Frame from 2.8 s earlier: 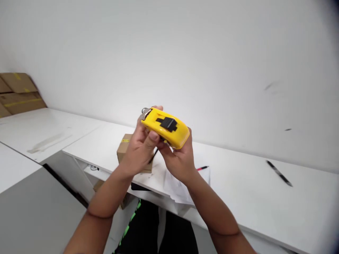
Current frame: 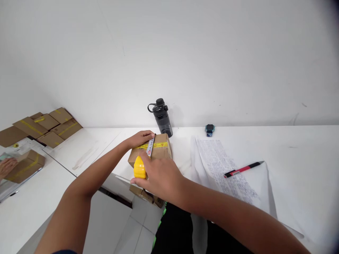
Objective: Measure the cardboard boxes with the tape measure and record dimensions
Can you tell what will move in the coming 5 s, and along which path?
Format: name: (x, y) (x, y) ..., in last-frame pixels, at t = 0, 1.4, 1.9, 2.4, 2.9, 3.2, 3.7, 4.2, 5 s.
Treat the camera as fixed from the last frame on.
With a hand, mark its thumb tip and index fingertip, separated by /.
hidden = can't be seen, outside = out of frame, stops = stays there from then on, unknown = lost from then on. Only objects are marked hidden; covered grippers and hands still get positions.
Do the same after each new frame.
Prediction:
yellow tape measure: (140, 168) (203, 100) (242, 82) (251, 82) (190, 122) (177, 141) (200, 144) (196, 150) (192, 149)
small printed cardboard box with yellow tape: (151, 152) (151, 152) (141, 158) (123, 157) (164, 166) stops
left hand: (156, 136)/(154, 140) (174, 108)/(175, 112) (143, 152)/(143, 137) (114, 144)/(116, 149) (140, 130)/(144, 130) (162, 126)/(163, 141) (143, 134)/(136, 141) (153, 141)/(152, 142) (156, 144)/(161, 146)
right hand: (130, 180)/(140, 155) (194, 118)/(207, 77) (222, 101)/(256, 48) (227, 98)/(264, 50) (184, 129)/(194, 90) (174, 155)/(166, 125) (202, 150)/(186, 134) (199, 153)/(182, 142) (195, 153)/(178, 141)

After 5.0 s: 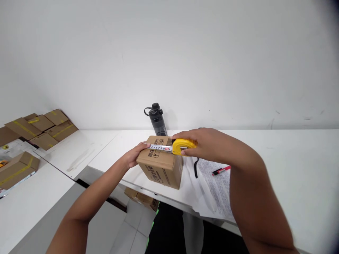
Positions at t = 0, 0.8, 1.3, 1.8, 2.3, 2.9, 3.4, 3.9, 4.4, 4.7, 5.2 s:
yellow tape measure: (183, 147) (187, 142) (184, 139) (180, 136) (182, 136) (183, 136) (183, 136) (183, 136) (182, 135) (182, 135) (186, 134)
small printed cardboard box with yellow tape: (160, 162) (157, 162) (163, 154) (165, 154) (165, 154) (166, 153) (165, 153) (165, 152) (164, 152) stops
red and black pen: (222, 170) (222, 170) (231, 165) (279, 165) (277, 184) (274, 183) (274, 184) (276, 184) (275, 184) (276, 184) (278, 187)
left hand: (151, 144)/(156, 146) (150, 144)/(148, 141) (151, 141)/(150, 136) (152, 140)/(151, 136) (152, 140)/(152, 136) (153, 140)/(154, 137) (153, 140)/(153, 137) (152, 140)/(153, 137) (151, 141)/(152, 137) (150, 140)/(152, 137) (150, 141)/(148, 138)
right hand: (185, 150)/(171, 140) (213, 136)/(208, 127) (245, 162)/(232, 158) (251, 152)/(241, 158) (243, 171)/(247, 190) (240, 174)/(246, 190) (241, 174)/(248, 191) (242, 174)/(251, 191) (244, 174)/(254, 192) (244, 175)/(253, 191) (248, 169)/(241, 174)

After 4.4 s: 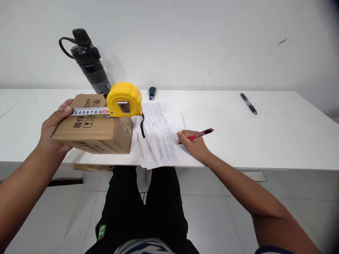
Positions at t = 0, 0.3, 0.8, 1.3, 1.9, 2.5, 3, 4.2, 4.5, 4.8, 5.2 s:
yellow tape measure: (124, 99) (124, 99) (129, 98) (127, 92) (86, 80) (110, 85) (106, 86) (109, 88) (108, 89) (108, 88) (127, 80)
small printed cardboard box with yellow tape: (94, 125) (94, 125) (91, 127) (86, 135) (70, 138) (80, 123) stops
red and black pen: (195, 136) (195, 136) (197, 138) (198, 139) (168, 137) (157, 131) stops
left hand: (73, 109)/(74, 102) (73, 108)/(74, 103) (73, 110)/(69, 105) (68, 111)/(58, 109) (65, 124)/(52, 117) (67, 106)/(66, 106) stops
right hand: (178, 133)/(182, 145) (178, 133)/(182, 145) (181, 128)/(176, 133) (182, 132)/(178, 131) (170, 132)/(168, 129) (97, 57)/(99, 43) (99, 79)/(107, 84) (102, 79)/(108, 82) (102, 79)/(108, 83) (102, 80)/(107, 82) (122, 72)/(124, 75)

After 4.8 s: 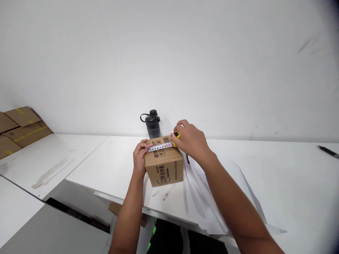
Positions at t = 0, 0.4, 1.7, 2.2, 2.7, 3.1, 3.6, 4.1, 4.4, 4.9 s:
yellow tape measure: (176, 138) (190, 133) (191, 134) (189, 135) (180, 138) (184, 137) (193, 148) (183, 154) (177, 157) (167, 162)
small printed cardboard box with yellow tape: (164, 162) (163, 162) (162, 161) (162, 161) (163, 161) (165, 162) (170, 150) stops
left hand: (148, 147)/(148, 148) (148, 148)/(147, 148) (144, 150)/(144, 150) (145, 149)/(145, 150) (147, 148)/(144, 147) (146, 148)/(142, 152) (147, 130)/(140, 138) (167, 121)/(164, 128) (167, 128)/(164, 129) (170, 131)/(164, 135)
right hand: (174, 133)/(174, 134) (188, 129)/(188, 130) (189, 131)/(190, 133) (187, 132)/(188, 133) (176, 135)/(178, 136) (180, 140)/(177, 132) (191, 150)/(192, 143) (173, 167)/(171, 158) (171, 160)/(174, 158) (159, 167)/(168, 158)

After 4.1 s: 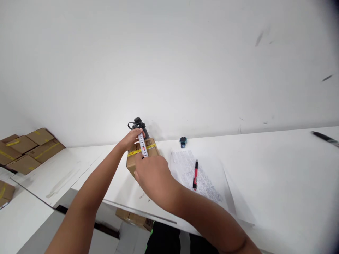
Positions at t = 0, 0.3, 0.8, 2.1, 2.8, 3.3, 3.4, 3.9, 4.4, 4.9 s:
yellow tape measure: (149, 159) (145, 162) (137, 167) (164, 124) (170, 116) (160, 125) (160, 125) (158, 127) stops
small printed cardboard box with yellow tape: (140, 155) (140, 155) (140, 155) hidden (126, 174) (139, 179) stops
left hand: (144, 129)/(144, 136) (148, 135)/(147, 136) (151, 138)/(147, 141) unknown
right hand: (141, 172)/(141, 164) (139, 165)/(144, 163) (127, 172)/(140, 163) (163, 133)/(162, 114) (169, 127)/(170, 102) (161, 134)/(157, 111) (162, 134)/(157, 112) (160, 136)/(154, 115) stops

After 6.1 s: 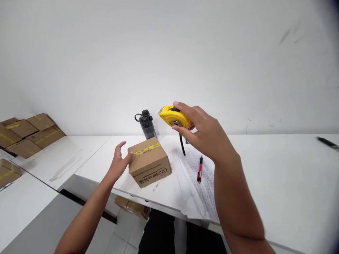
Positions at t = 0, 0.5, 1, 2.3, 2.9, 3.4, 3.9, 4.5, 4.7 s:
yellow tape measure: (176, 118) (136, 147) (157, 137) (158, 201) (201, 201) (201, 163) stops
red and black pen: (200, 169) (200, 169) (200, 169) (200, 169) (200, 169) (205, 154) (199, 152) (231, 179) (219, 178)
left hand: (132, 151)/(127, 143) (131, 139)/(131, 144) (125, 142)/(124, 140) (111, 201)/(111, 199) (204, 211)/(200, 194) (202, 161)/(198, 159) (200, 156)/(199, 156) (203, 159)/(200, 160) (203, 159)/(200, 160)
right hand: (178, 126)/(174, 104) (143, 156)/(128, 143) (167, 142)/(150, 135) (179, 222)/(164, 217) (214, 181)/(204, 176) (222, 161)/(220, 158) (219, 158)/(218, 154) (237, 165)/(241, 172) (243, 171)/(232, 182)

